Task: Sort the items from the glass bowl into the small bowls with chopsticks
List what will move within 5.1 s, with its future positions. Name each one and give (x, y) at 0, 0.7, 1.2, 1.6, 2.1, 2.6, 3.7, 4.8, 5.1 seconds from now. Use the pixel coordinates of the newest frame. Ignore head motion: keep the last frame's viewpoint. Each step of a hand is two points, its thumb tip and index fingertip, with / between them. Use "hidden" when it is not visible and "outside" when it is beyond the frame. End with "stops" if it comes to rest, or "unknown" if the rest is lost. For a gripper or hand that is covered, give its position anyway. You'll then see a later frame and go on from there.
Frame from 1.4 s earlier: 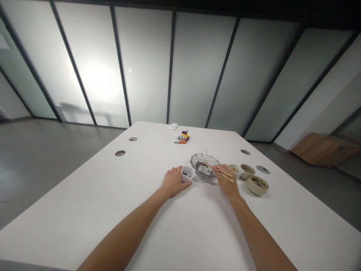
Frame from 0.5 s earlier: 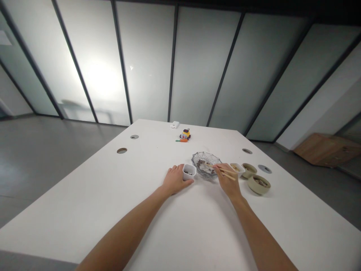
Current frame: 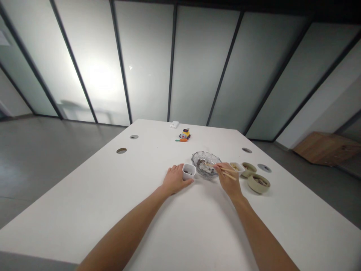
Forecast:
pair of wooden chopsticks: (221, 169) (225, 169) (225, 169) (218, 169) (231, 167) (225, 169) (223, 171) stops
right hand: (215, 166)/(213, 168) (220, 164)/(218, 167) (220, 164)/(217, 167) (212, 166)/(211, 169) (227, 161)/(224, 163) (220, 166)/(218, 169) (218, 166)/(215, 168) unknown

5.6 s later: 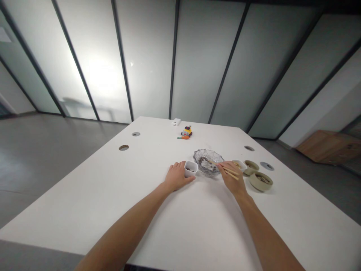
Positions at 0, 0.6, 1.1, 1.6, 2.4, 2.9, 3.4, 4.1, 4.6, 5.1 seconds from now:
pair of wooden chopsticks: (224, 169) (224, 169) (225, 169) (231, 166) (220, 168) (222, 167) (224, 169) (222, 169) (222, 169) (225, 169)
right hand: (218, 165)/(216, 167) (217, 166)/(215, 168) (218, 166)/(216, 168) (229, 159)/(225, 162) (215, 165)/(213, 167) stops

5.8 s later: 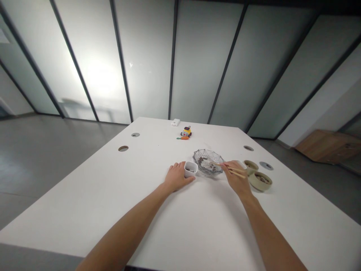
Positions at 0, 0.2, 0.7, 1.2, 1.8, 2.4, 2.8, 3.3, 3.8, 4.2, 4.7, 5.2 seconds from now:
pair of wooden chopsticks: (229, 168) (230, 168) (229, 169) (229, 169) (230, 169) (229, 168) (222, 169) (222, 168) (219, 170) (220, 169) (227, 167) (228, 167)
right hand: (222, 165)/(220, 167) (224, 164)/(222, 167) (222, 165)/(221, 169) (222, 164)/(222, 170) (224, 164)/(223, 169) (222, 165)/(221, 168) (215, 166)/(214, 167) (215, 166)/(214, 167) (213, 168)/(212, 170) (214, 168)/(212, 169) (222, 163)/(221, 165) (222, 161)/(220, 165)

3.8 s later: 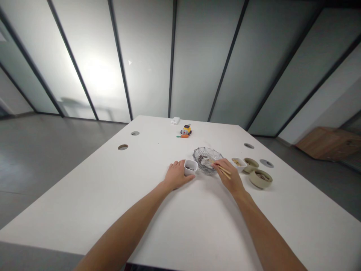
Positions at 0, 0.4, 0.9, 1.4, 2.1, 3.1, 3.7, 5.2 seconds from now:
pair of wooden chopsticks: (219, 168) (220, 167) (227, 165) (228, 165) (217, 164) (222, 164) (220, 164) (228, 163)
right hand: (213, 166)/(212, 168) (214, 166)/(212, 167) (222, 161)/(221, 163) (222, 159)/(220, 163) (211, 161)/(210, 163) (217, 160)/(216, 162) (215, 159)/(212, 162) (226, 158)/(223, 161)

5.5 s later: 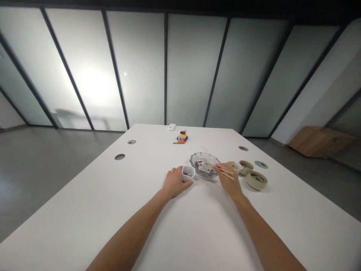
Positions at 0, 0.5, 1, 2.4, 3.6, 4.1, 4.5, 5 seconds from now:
pair of wooden chopsticks: (221, 169) (222, 169) (220, 170) (217, 169) (214, 168) (213, 169) (214, 168) (217, 168)
right hand: (215, 167)/(213, 169) (217, 165)/(214, 168) (215, 166)/(212, 169) (212, 167)/(209, 169) (209, 165)/(206, 166) (207, 167)/(204, 168) (209, 165)/(207, 169) (212, 164)/(209, 167)

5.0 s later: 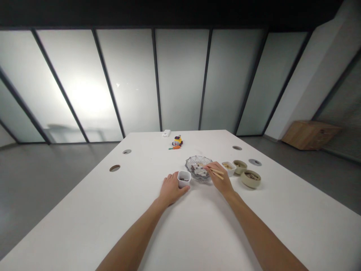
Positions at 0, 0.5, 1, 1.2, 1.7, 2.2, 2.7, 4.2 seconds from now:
pair of wooden chopsticks: (211, 170) (210, 172) (210, 171) (209, 172) (209, 171) (220, 164) (217, 169) (216, 171)
right hand: (206, 167)/(204, 170) (204, 170)/(202, 172) (205, 170)/(204, 172) (205, 171)/(203, 173) (204, 170)/(203, 173) (215, 160)/(213, 164) (212, 167)/(210, 170) (211, 169)/(209, 171)

